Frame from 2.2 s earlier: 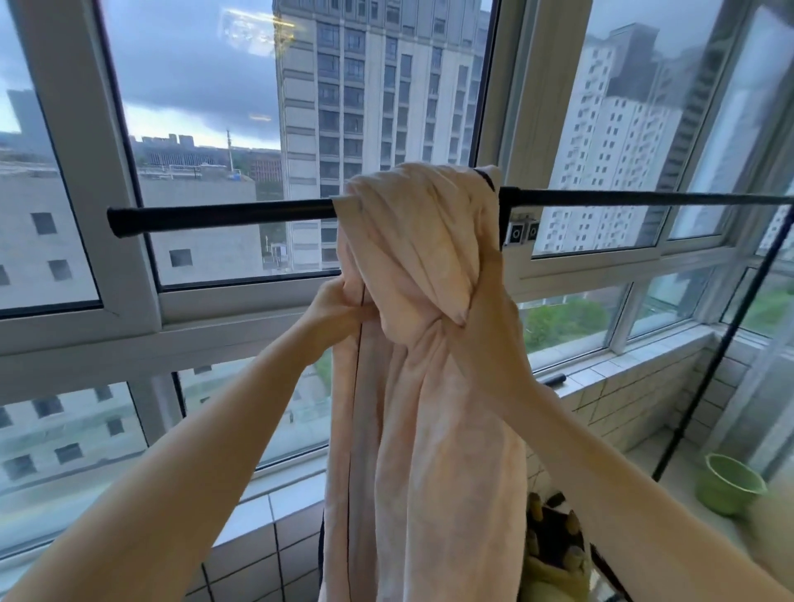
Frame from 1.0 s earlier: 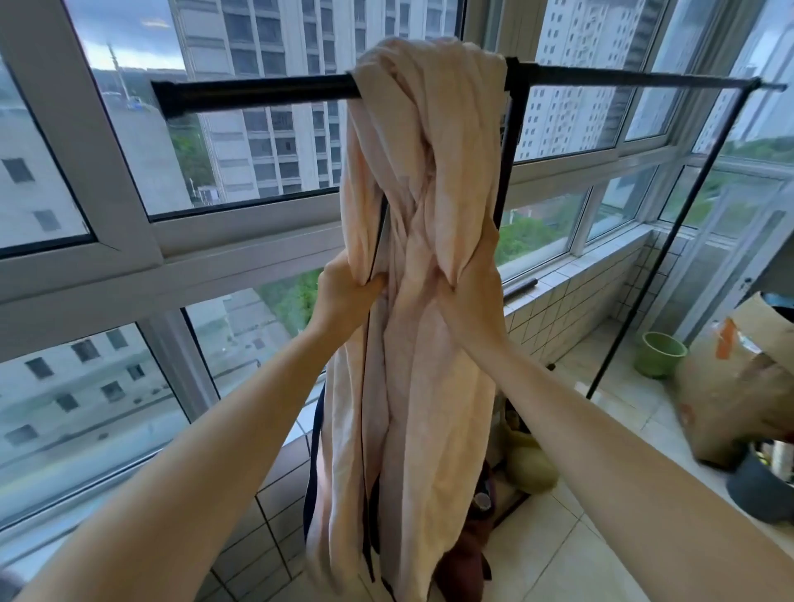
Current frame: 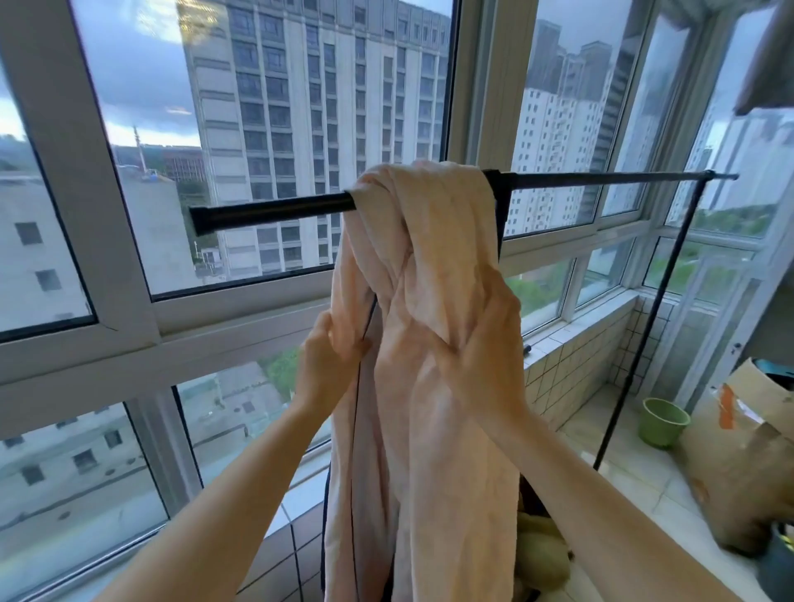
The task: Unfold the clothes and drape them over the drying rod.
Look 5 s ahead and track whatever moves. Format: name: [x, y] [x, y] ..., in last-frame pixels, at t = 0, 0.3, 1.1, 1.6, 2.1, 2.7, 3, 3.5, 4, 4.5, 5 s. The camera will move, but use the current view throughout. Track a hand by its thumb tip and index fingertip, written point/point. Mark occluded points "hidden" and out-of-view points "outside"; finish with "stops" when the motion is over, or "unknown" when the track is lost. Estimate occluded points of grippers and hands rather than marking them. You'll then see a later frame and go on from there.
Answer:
pale pink cloth with navy trim: [422, 397] [418, 384] [442, 325] [461, 309] [476, 309] [449, 312] [470, 309] [498, 309] [494, 318] [459, 310] [420, 293]
left hand: [369, 337]/[350, 322] [359, 258]/[356, 249] [400, 175]/[404, 182] [415, 198]/[418, 175] [430, 185]/[452, 175] [356, 208]/[356, 182] [406, 200]/[408, 176] [444, 256]/[440, 260] [409, 291]/[412, 292] [330, 193]/[340, 198] [330, 91]/[335, 92]
right hand: [419, 322]/[485, 264] [398, 240]/[442, 184] [460, 116]/[449, 132] [491, 139]/[499, 136] [441, 165]/[459, 125] [416, 215]/[406, 180] [458, 211]/[435, 186] [471, 202]/[451, 194] [472, 205]/[448, 187] [459, 212]/[443, 209] [403, 146]/[416, 139]

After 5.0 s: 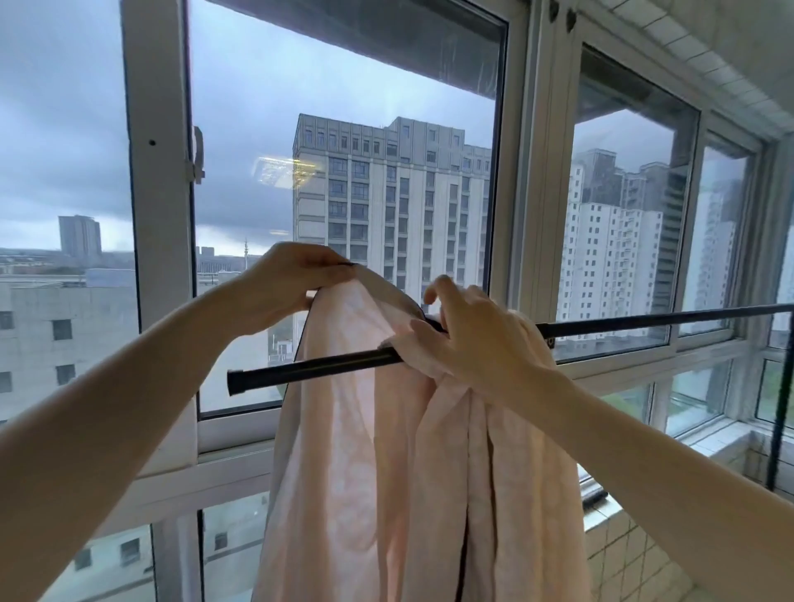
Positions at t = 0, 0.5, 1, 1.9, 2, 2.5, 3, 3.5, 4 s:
pale pink cloth with navy trim: [424, 465] [418, 454] [399, 459] [373, 546] [373, 544] [399, 577] [416, 585] [434, 545] [432, 538]
left hand: [351, 272]/[356, 272] [337, 245]/[343, 244] [288, 259]/[296, 259] [240, 380]/[251, 375] [243, 395]/[251, 390] [291, 433]/[288, 436] [278, 523]/[281, 510] [286, 601]/[292, 583] outside/[269, 600]
right hand: [410, 319]/[427, 308] [446, 285]/[444, 295] [373, 234]/[370, 250] [282, 363]/[291, 375] [277, 376]/[287, 378] [300, 407]/[313, 375] [302, 523]/[322, 490] outside outside

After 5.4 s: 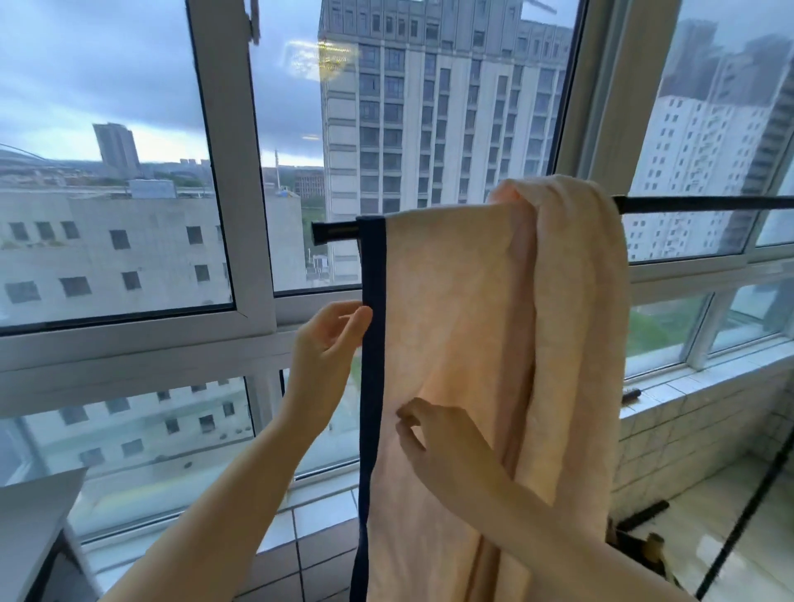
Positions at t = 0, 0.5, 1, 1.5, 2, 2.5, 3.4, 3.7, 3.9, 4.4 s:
pale pink cloth with navy trim: [490, 403] [530, 368] [528, 335] [516, 330] [530, 326] [481, 328] [463, 325] [493, 313] [512, 313] [505, 330]
left hand: [367, 311]/[375, 306] [402, 237]/[394, 230] [482, 187]/[471, 186] [485, 202]/[472, 203] [494, 172]/[446, 219] [514, 169]/[453, 182] [479, 194]/[451, 200] [494, 176]/[469, 189] [506, 147]/[469, 171] [474, 160]/[439, 173]
right hand: [394, 416]/[388, 402] [521, 266]/[509, 272] [604, 207]/[610, 202] [579, 188]/[570, 215] [560, 183]/[574, 175] [495, 179]/[471, 193] [495, 173]/[491, 179] [511, 117]/[505, 132] [510, 130]/[508, 127] [500, 178]/[481, 185]

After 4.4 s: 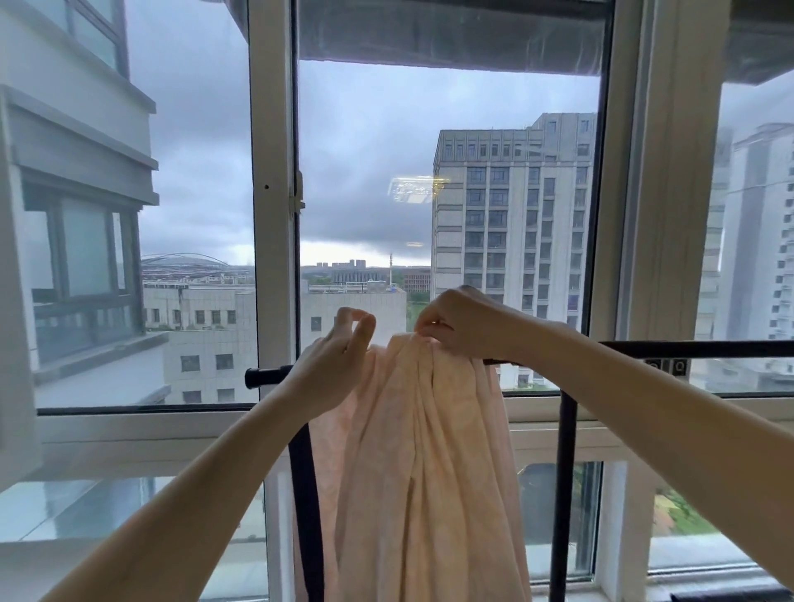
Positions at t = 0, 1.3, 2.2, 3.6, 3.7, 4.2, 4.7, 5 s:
pale pink cloth with navy trim: [416, 478] [513, 475] [511, 482] [519, 481] [519, 480] [522, 480] [515, 481] [519, 488]
left hand: [376, 316]/[373, 319] [380, 341]/[364, 377] [436, 349]/[438, 345] [476, 350]/[476, 340] [464, 348]/[465, 343] [385, 350]/[389, 349] [447, 350]/[451, 348] [389, 347]/[397, 347]
right hand: [421, 325]/[412, 329] [600, 301]/[604, 301] [521, 323]/[523, 333] [521, 356]/[511, 326] [525, 354]/[516, 320] [570, 348]/[568, 340] [533, 340]/[531, 335] [550, 332]/[550, 335]

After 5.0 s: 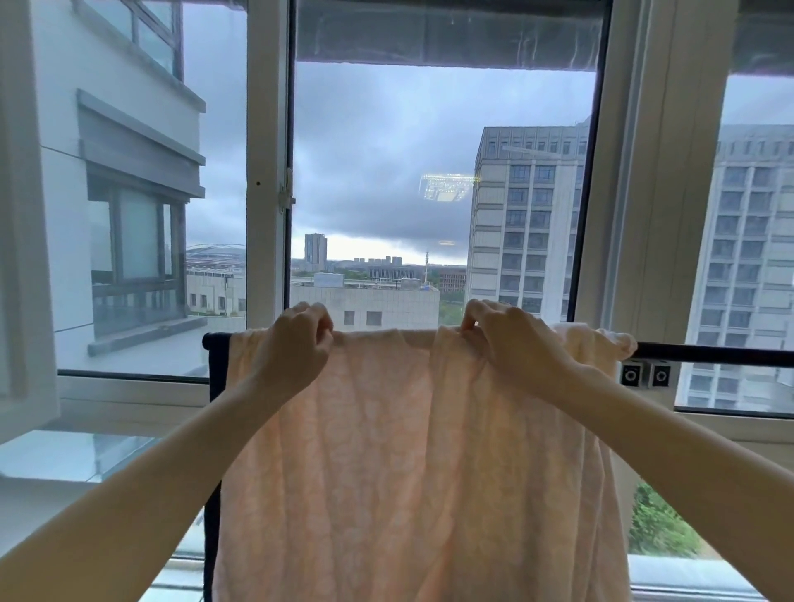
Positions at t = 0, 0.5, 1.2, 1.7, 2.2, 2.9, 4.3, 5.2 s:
pale pink cloth with navy trim: [419, 465] [416, 459] [411, 450] [423, 451] [504, 480] [518, 494] [508, 475] [521, 476]
left hand: [324, 331]/[329, 331] [398, 336]/[397, 331] [468, 331]/[464, 322] [452, 327]/[449, 328] [447, 327]/[441, 330] [562, 342]/[554, 332] [620, 337]/[608, 340] [661, 345]/[645, 341]
right hand: [465, 325]/[467, 328] [506, 330]/[494, 332] [524, 346]/[560, 321] [596, 307]/[584, 302] [729, 294]/[728, 297] [649, 340]/[649, 342] [700, 338]/[686, 345] [732, 331]/[722, 336]

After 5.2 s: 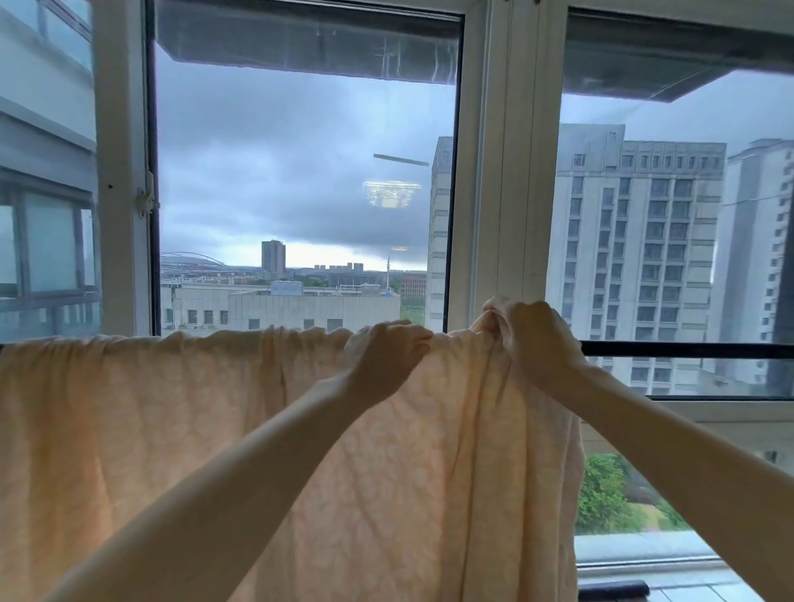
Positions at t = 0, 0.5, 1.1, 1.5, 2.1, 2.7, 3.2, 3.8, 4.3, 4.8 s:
pale pink cloth with navy trim: [292, 469] [306, 463] [311, 456] [342, 454] [425, 467] [428, 471] [443, 466] [445, 472] [417, 478] [419, 476]
left hand: [432, 337]/[429, 335] [341, 318]/[339, 335] [462, 338]/[461, 332] [452, 329]/[446, 343] [440, 322]/[433, 339] [535, 340]/[526, 339] [502, 331]/[496, 342] [501, 330]/[496, 339] [498, 335]/[488, 323] [440, 326]/[438, 333]
right hand: [493, 322]/[483, 327] [528, 312]/[511, 314] [504, 335]/[502, 328] [521, 326]/[517, 334] [607, 304]/[597, 306] [598, 321]/[601, 333] [664, 286]/[660, 301] [578, 342]/[571, 333] [502, 321]/[499, 328] [557, 350]/[559, 348]

